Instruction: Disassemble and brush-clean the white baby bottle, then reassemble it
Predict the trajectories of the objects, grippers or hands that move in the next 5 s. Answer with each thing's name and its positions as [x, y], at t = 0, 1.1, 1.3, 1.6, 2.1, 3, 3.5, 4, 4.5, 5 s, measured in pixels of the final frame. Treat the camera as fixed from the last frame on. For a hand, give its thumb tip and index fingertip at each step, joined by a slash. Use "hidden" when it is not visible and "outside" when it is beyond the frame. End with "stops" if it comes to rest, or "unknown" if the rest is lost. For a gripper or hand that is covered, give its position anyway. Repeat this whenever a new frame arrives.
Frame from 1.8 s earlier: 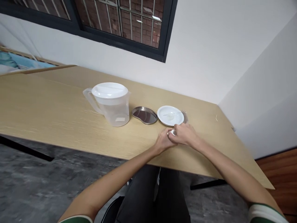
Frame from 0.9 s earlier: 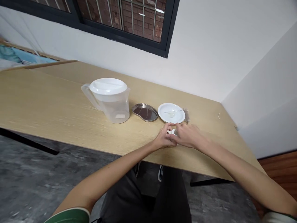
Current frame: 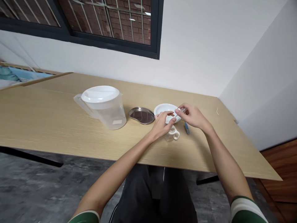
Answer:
white bottle screw ring: [177, 113] [193, 105] [179, 108] [175, 111] [174, 115] [170, 118] stops
clear silicone nipple: [175, 115] [166, 103] [163, 102] [158, 103] [158, 103] [165, 111] hidden hidden hidden hidden
left hand: [175, 119]/[174, 115] [166, 103]/[162, 111] [161, 101]/[159, 109] [157, 103]/[157, 110] [158, 104]/[159, 110] [166, 111]/[167, 115] [160, 107]/[162, 109] [160, 108]/[162, 110] [159, 107]/[161, 110] [166, 115]/[163, 117]
right hand: [176, 111]/[178, 112] [194, 101]/[189, 106] [181, 103]/[178, 108] [170, 112]/[173, 108] [172, 117]/[174, 112] [164, 111]/[166, 111] [174, 109]/[177, 110] [174, 114]/[178, 113] [188, 110]/[189, 113] [185, 115]/[185, 117]

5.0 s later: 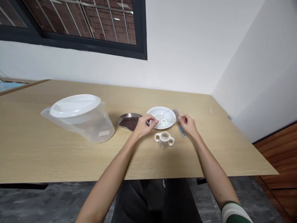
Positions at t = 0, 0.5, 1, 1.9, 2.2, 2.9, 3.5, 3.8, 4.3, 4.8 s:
clear pitcher with white lid: [85, 118] [85, 118] [102, 119] [135, 121] [150, 121] [155, 121] [153, 118] [153, 117] [136, 111] [130, 98]
left hand: [158, 120]/[156, 123] [149, 118]/[146, 121] unknown
right hand: [179, 118]/[180, 119] [173, 125]/[169, 116] [190, 118]/[188, 115] [189, 121]/[187, 119] [188, 121]/[185, 119] stops

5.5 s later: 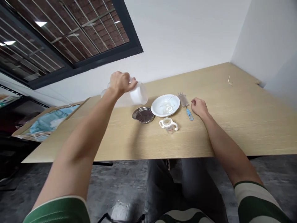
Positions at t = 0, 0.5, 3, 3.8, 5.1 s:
clear bottle cap: hidden hidden hidden [161, 105] [151, 103]
clear pitcher with white lid: [129, 96] [156, 96] [107, 116] stops
bottle brush with blue handle: [186, 106] [186, 106] [185, 105] [188, 104] [167, 99]
left hand: [134, 80]/[130, 83] [162, 81]/[157, 83] [71, 112]/[84, 115] [164, 104]/[161, 103] [154, 106]/[147, 102]
right hand: [193, 103]/[191, 102] [193, 103]/[191, 102] [183, 106]/[190, 108] [188, 107]/[190, 108] [174, 106]/[175, 109]

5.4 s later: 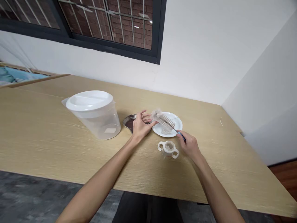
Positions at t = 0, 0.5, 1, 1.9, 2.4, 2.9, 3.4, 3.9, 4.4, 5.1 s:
clear bottle cap: [153, 118] [155, 118] [155, 118] [155, 118] [158, 116] [153, 118] [155, 119] [158, 119] [157, 118] [154, 114]
bottle brush with blue handle: [170, 126] [178, 122] [180, 120] [171, 124] [181, 121] [177, 122] [177, 123] [178, 121] [177, 122] [181, 121]
left hand: [158, 122]/[146, 110] [159, 124]/[149, 111] [159, 122]/[152, 114] [152, 114]/[155, 118] [155, 117]/[158, 118] [156, 121]/[151, 111] [157, 124]/[151, 111] [158, 123]/[153, 112] [158, 123]/[154, 112] [153, 116]/[153, 114]
right hand: [179, 135]/[177, 132] [184, 132]/[182, 132] [185, 132]/[182, 130] [180, 136]/[178, 133] [185, 133]/[184, 130] [186, 134]/[183, 131] [185, 132]/[183, 133] [186, 132]/[183, 133] [185, 133]/[182, 134] [188, 132]/[185, 132]

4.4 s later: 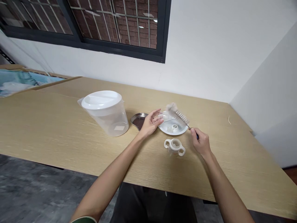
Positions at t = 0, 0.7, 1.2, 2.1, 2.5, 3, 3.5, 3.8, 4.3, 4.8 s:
left hand: [164, 121]/[160, 110] [159, 114]/[159, 112] [162, 118]/[160, 112] [164, 119]/[158, 114] stops

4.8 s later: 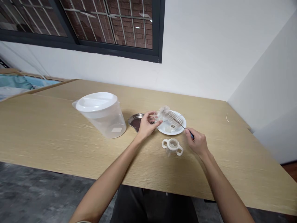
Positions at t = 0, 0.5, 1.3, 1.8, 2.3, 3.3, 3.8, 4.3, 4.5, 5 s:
clear silicone nipple: [168, 129] [168, 129] [168, 129] [168, 129] [168, 129] [166, 120] [161, 117] [159, 116] [160, 114] [159, 113]
clear bottle cap: [157, 116] [157, 116] [158, 118] [144, 112] [142, 122] stops
bottle brush with blue handle: [176, 121] [176, 121] [180, 119] [184, 117] [184, 117] [190, 114] [179, 121] [177, 121] [181, 118] [177, 120]
left hand: [162, 121]/[156, 113] [162, 121]/[156, 113] [162, 122]/[157, 113] [149, 114]/[144, 105] [143, 124]/[142, 117] [165, 119]/[165, 119] [163, 121]/[158, 111] [160, 117]/[158, 115] [161, 117]/[158, 114] [158, 113]/[158, 114]
right hand: [187, 132]/[184, 132] [187, 132]/[184, 132] [189, 130]/[187, 130] [191, 129]/[189, 129] [192, 128]/[190, 129] [196, 126]/[193, 128] [188, 131]/[185, 131] [187, 131]/[185, 130] [189, 130]/[186, 129] [187, 132]/[184, 129]

